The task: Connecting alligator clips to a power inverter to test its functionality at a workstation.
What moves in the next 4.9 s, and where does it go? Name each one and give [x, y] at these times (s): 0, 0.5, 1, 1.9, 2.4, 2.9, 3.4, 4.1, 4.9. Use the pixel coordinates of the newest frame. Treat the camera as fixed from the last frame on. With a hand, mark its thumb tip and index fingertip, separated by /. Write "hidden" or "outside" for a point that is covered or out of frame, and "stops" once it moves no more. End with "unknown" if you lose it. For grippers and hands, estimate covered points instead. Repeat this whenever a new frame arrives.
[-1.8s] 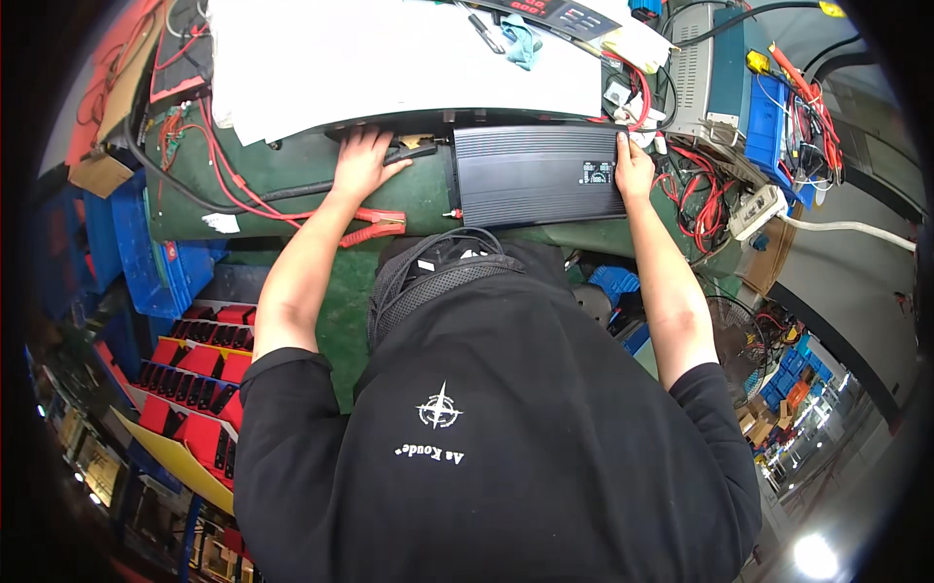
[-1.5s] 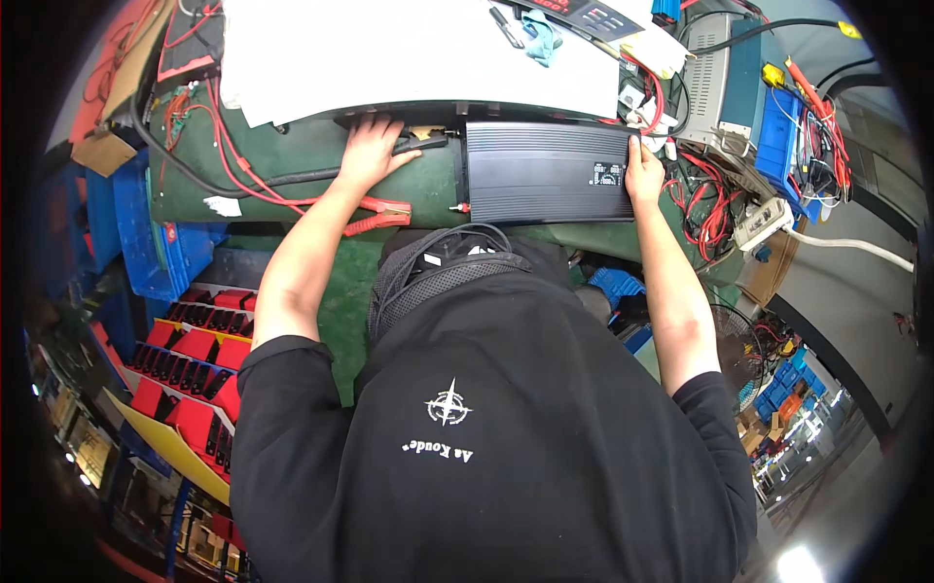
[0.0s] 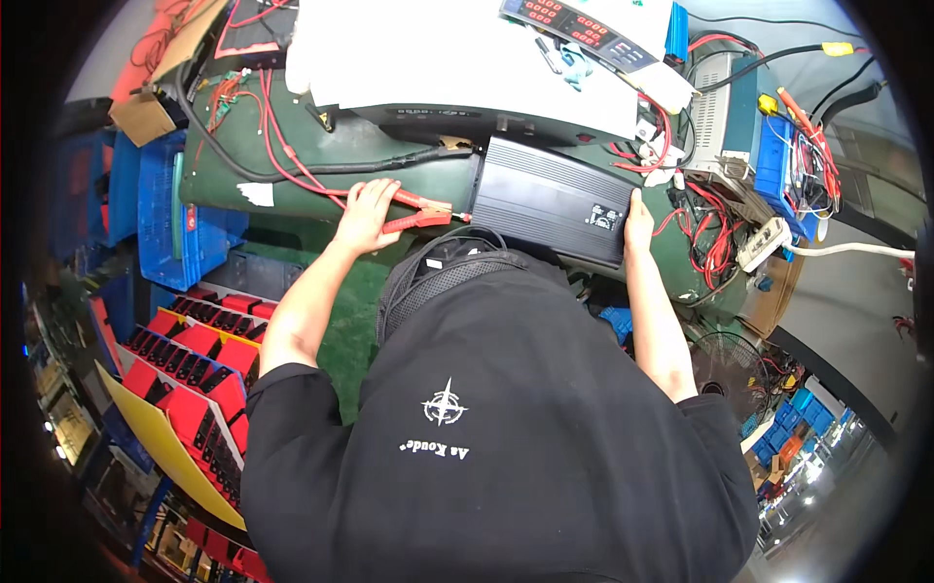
black ribbed power inverter: [555, 201] [541, 199] [540, 197] [540, 194] [572, 206] [547, 214] [565, 200] [538, 189] [547, 193]
white plug with red wire: hidden hidden hidden hidden hidden [621, 238] [622, 213] [631, 206] [631, 209]
left hand: [395, 232]/[397, 182] [389, 232]/[391, 185] [391, 230]/[395, 192] [397, 228]/[403, 189] [530, 190]/[546, 172] [618, 185]/[607, 178] [607, 172]/[605, 161] [547, 174]/[531, 145] [564, 183]/[555, 156]
right hand: [637, 189]/[626, 195] [627, 183]/[617, 189] [626, 181]/[617, 185] [625, 181]/[615, 184] [623, 208]/[629, 196] [612, 241]/[618, 232] [604, 221]/[609, 205] [604, 202]/[609, 180] unknown

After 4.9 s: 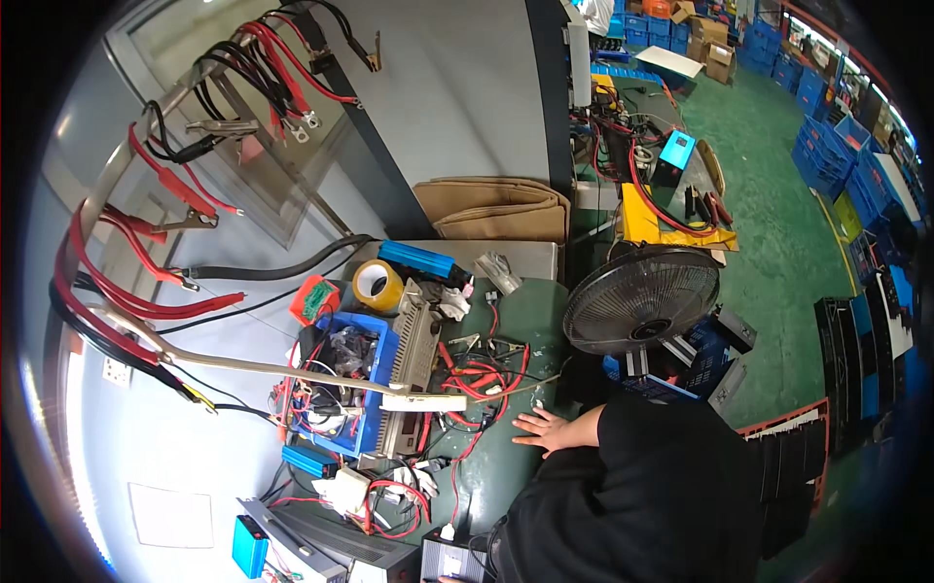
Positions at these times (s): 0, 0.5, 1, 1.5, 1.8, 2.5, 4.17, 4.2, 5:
white plug with red wire: [448, 532] [448, 532] [448, 532] [448, 532] [448, 532] [448, 532] [476, 520] [479, 520] [481, 526]

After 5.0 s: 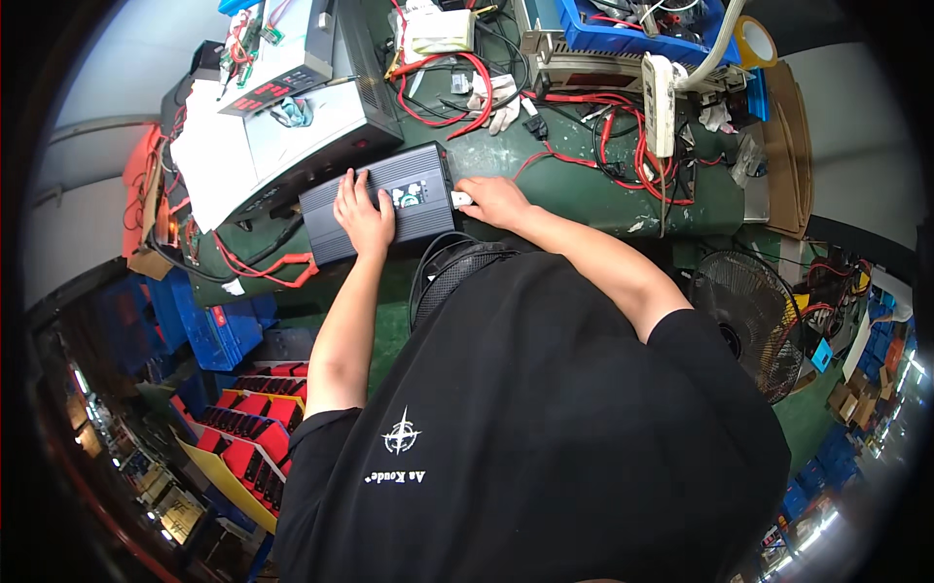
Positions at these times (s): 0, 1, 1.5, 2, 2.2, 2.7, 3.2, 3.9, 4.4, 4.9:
white plug with red wire: [461, 198] hidden hidden [489, 206] stops
right hand: [462, 210]/[461, 193] [426, 169]/[420, 143] [426, 185]/[422, 151] [566, 213]/[602, 199] [555, 213]/[599, 202] stops

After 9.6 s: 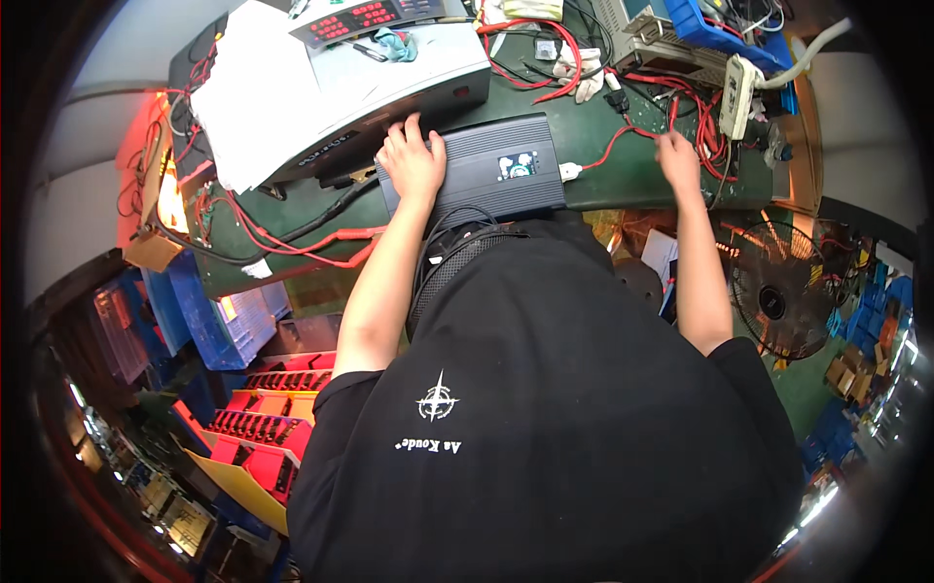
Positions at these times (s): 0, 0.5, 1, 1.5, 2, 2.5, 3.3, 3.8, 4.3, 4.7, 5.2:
black ribbed power inverter: [476, 172] [474, 176] [476, 176] [470, 174] [472, 166] [471, 164] [471, 161] [469, 165] [507, 167] [455, 353] [433, 540]
black alligator clip with cable: [353, 182] [353, 182] [353, 182] [359, 180] [335, 196] [335, 196] [335, 196] [335, 196] [335, 196] [335, 196] hidden
left hand: [436, 131]/[417, 112] [387, 169]/[375, 152] [355, 201]/[336, 166] [355, 201]/[337, 171] [347, 216]/[319, 191] [367, 256]/[349, 227] [439, 195]/[415, 146] [411, 161]/[364, 155] [452, 183]/[407, 219] [406, 467]/[395, 411] [464, 522]/[434, 513]
right hand: [658, 138]/[655, 148] [545, 120]/[551, 113] [543, 121]/[549, 106] [496, 181]/[484, 137] [497, 173]/[484, 128] unknown

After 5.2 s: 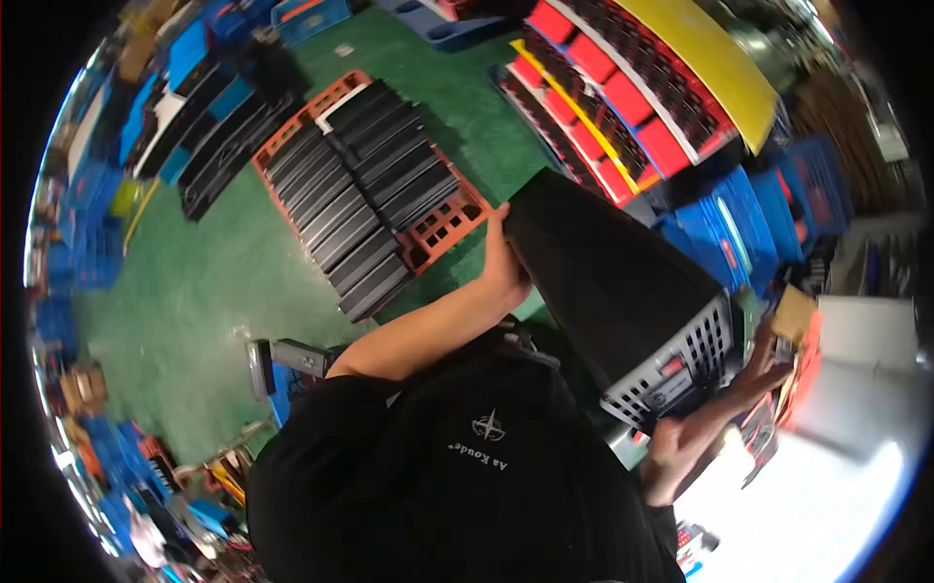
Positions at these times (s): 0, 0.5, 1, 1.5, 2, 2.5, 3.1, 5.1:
black ribbed power inverter: [616, 291] [502, 234] [449, 231] [448, 208] [448, 208] [448, 208] hidden hidden
black ribbed power inverter: hidden hidden hidden hidden [317, 415] [317, 415] [318, 422] [297, 433]
left hand: [504, 205]/[557, 208] [441, 247]/[428, 262] [431, 249]/[423, 253] [445, 252]/[431, 252] [417, 401]/[419, 399] [386, 405]/[407, 434] [388, 394]/[413, 437] [380, 393]/[410, 432]
right hand: [663, 420]/[776, 347] [563, 187]/[546, 200] [487, 189]/[484, 195] [491, 176]/[477, 185] [473, 226]/[469, 213] [314, 383]/[301, 385] [330, 406]/[311, 409] [297, 416]/[292, 408]

